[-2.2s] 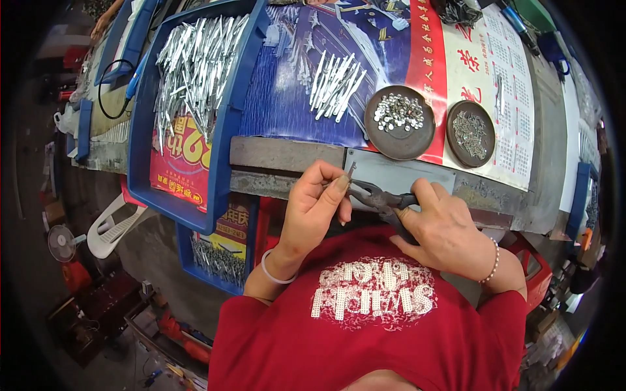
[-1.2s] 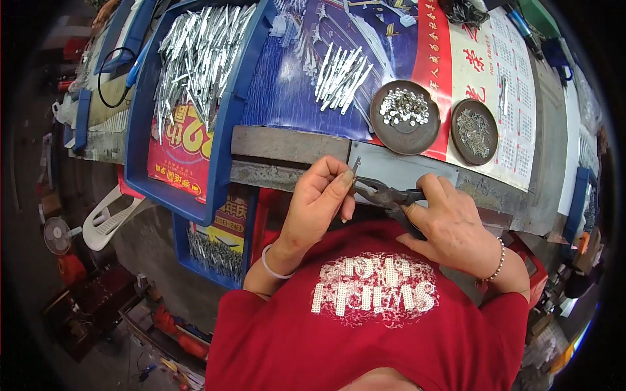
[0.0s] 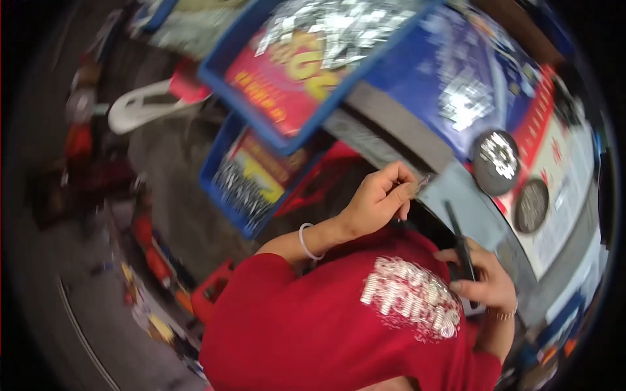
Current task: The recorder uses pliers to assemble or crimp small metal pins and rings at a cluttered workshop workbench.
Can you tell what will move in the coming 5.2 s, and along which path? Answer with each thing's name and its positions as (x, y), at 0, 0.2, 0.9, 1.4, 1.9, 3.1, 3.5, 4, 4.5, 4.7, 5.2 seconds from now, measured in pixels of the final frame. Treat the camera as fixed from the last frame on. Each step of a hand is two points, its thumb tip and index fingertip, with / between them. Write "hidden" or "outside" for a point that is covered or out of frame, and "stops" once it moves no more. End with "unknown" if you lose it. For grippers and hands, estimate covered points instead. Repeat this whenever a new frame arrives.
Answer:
dark metal pliers: (461, 242) (464, 237) (453, 233) (480, 243) (464, 235) (508, 203) (522, 225) (478, 218) (465, 224) (463, 222) (459, 226)
thin silver metal strip: hidden hidden hidden hidden hidden (468, 164) (463, 161) (455, 165) (457, 177) (456, 181) (451, 179)
left hand: (412, 186)/(410, 188) (290, 167)/(291, 166) (351, 185)/(357, 177) (459, 69)/(461, 56) (446, 73)/(455, 59) (469, 173)/(476, 167) (467, 169)/(472, 163) (452, 155)/(460, 159) (451, 173)/(452, 180) (454, 176)/(452, 183) (450, 178)/(447, 183)
right hand: (457, 295)/(446, 260) (457, 276)/(453, 251) (443, 264)/(441, 248) (463, 270)/(464, 257) (452, 264)/(453, 250) (492, 228)/(497, 202) (492, 226)/(498, 205) (467, 252)/(480, 238) (453, 265)/(472, 245) (453, 266)/(471, 243) (454, 270)/(458, 250)

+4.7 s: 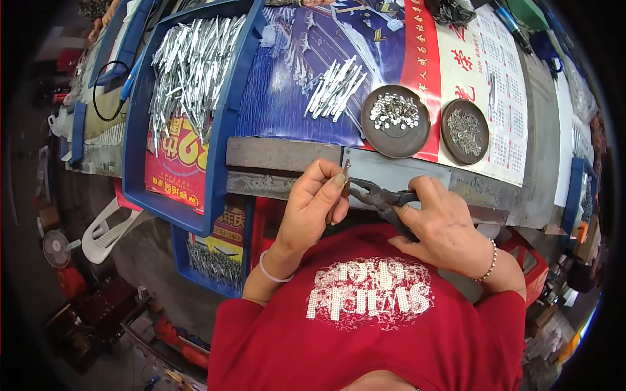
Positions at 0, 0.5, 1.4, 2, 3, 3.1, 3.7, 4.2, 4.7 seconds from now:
dark metal pliers: (385, 200) (383, 206) (383, 204) (382, 204) (387, 218) (381, 217) (385, 217) (423, 212) (409, 202)
left hand: (338, 175)/(343, 181) (340, 176)/(341, 181) (340, 181)/(341, 186) (337, 180)/(338, 186) (252, 221)/(254, 219) (213, 245)/(215, 243) (242, 243)/(241, 240) (312, 89)/(312, 70) (283, 86)/(284, 74)
right hand: (400, 244)/(405, 214) (402, 248)/(397, 227) (401, 238)/(398, 215) (395, 241)/(398, 218) (400, 263)/(387, 242) (397, 252)/(387, 237) (393, 251)/(388, 238) (420, 245)/(416, 234) (407, 235)/(403, 221)

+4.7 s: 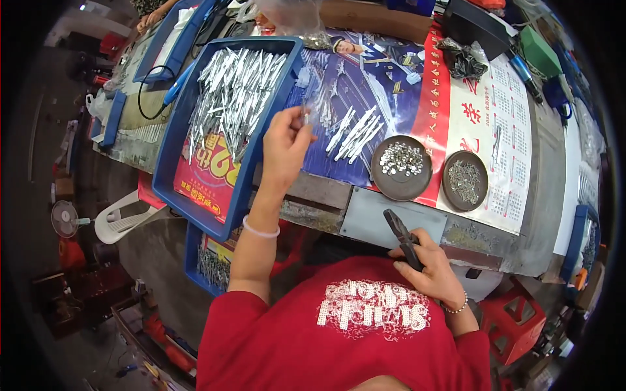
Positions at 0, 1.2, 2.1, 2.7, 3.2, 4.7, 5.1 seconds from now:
dark metal pliers: (404, 239) (380, 199) (391, 231) (390, 233) (389, 233) (387, 238) (385, 240)
thin silver metal strip: (306, 117) (341, 185) (355, 205) (356, 208) (354, 207) (353, 212) (354, 215)
left hand: (309, 126)/(311, 115) (350, 192)/(349, 187) (350, 203)/(352, 209) (351, 205)/(352, 211) (348, 206)/(350, 212) (350, 211)/(351, 215) (351, 215)/(351, 220)
right hand: (398, 268)/(396, 256) (397, 227)/(386, 208) (396, 269)/(401, 242) (399, 270)/(403, 249) (396, 272)/(401, 250) (390, 281)/(398, 261) (395, 272)/(399, 255)

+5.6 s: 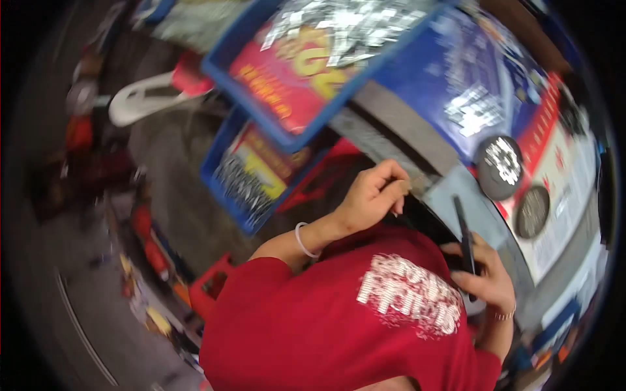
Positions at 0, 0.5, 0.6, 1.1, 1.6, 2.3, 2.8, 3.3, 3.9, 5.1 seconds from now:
dark metal pliers: (466, 239) (452, 221) (458, 226) (466, 242) (469, 248) (487, 216) (514, 236) (499, 209) (467, 222) (462, 223)
thin silver metal strip: hidden hidden hidden hidden (465, 83) (460, 160) (455, 161) (455, 157) (458, 178) (447, 174)
left hand: (400, 181)/(399, 182) (228, 177)/(228, 175) (231, 174)/(231, 171) (458, 117)/(466, 102) (458, 93)/(452, 84) (461, 167)/(466, 160) (460, 170)/(464, 161) (452, 156)/(456, 154) (455, 171)/(452, 180) (445, 170)/(441, 177)
right hand: (457, 282)/(450, 253) (448, 255)/(447, 242) (449, 259)/(449, 244) (452, 269)/(454, 257) (456, 272)/(458, 260) (467, 240)/(470, 225) (493, 234)/(500, 216) (477, 236)/(492, 230) (452, 266)/(474, 244) (446, 277)/(459, 245)

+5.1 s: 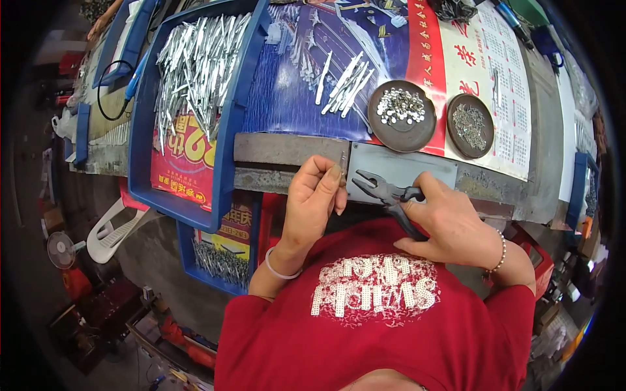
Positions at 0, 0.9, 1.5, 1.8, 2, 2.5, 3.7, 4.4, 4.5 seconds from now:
dark metal pliers: (391, 196) (387, 201) (388, 201) (387, 203) (389, 202) (383, 206) (392, 204) (410, 188) (409, 188)
thin silver metal strip: (340, 169) (345, 172) (350, 177) (347, 177) (345, 181) (342, 183) hidden hidden hidden
thin silver metal strip: (324, 78) (324, 78) (324, 78) (324, 78) (324, 78) (324, 78) (324, 78) (300, 106) (304, 114)
left hand: (335, 168)/(339, 175) (340, 171)/(341, 179) (344, 175)/(345, 182) (341, 175)/(344, 181) (339, 178)/(342, 183) (339, 184)/(342, 188) (308, 141)/(308, 124) (304, 113)/(307, 94) (309, 120)/(312, 100)
right hand: (406, 252)/(402, 217) (405, 257)/(403, 231) (410, 231)/(404, 210) (405, 252)/(406, 230) (402, 242)/(408, 220) (404, 246)/(402, 224) (400, 236)/(391, 221) (410, 220)/(403, 206) (409, 219)/(403, 206)

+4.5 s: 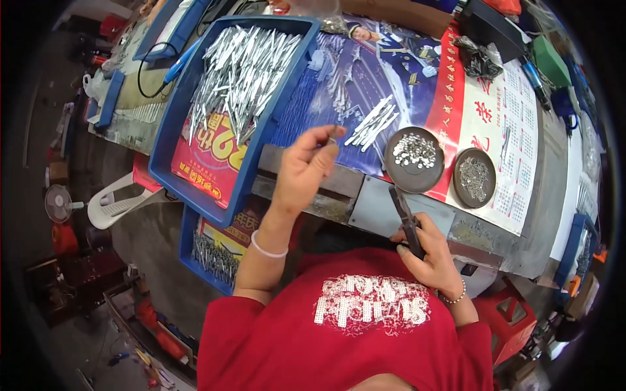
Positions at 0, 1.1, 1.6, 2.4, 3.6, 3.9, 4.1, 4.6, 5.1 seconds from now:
dark metal pliers: (408, 224) (392, 198) (404, 227) (392, 224) (392, 227) (390, 234) (387, 232) (389, 236) (401, 236)
thin silver metal strip: (331, 141) (354, 181) (343, 184) (357, 194) (362, 198) (358, 199) (353, 200) (357, 207) (353, 214)
left hand: (334, 147)/(340, 130) (364, 189)/(361, 182) (335, 178)/(345, 182) (349, 191)/(357, 198) (358, 197)/(358, 203) (355, 198)/(354, 204) (349, 196)/(351, 203) (353, 208)/(352, 215) (348, 222)/(352, 213)
right hand: (402, 252)/(399, 239) (405, 226)/(397, 209) (401, 257)/(415, 247) (397, 269)/(402, 237) (400, 263)/(404, 238) (395, 282)/(382, 256) (391, 281)/(393, 252) (394, 269)/(402, 253) (399, 280)/(391, 257)

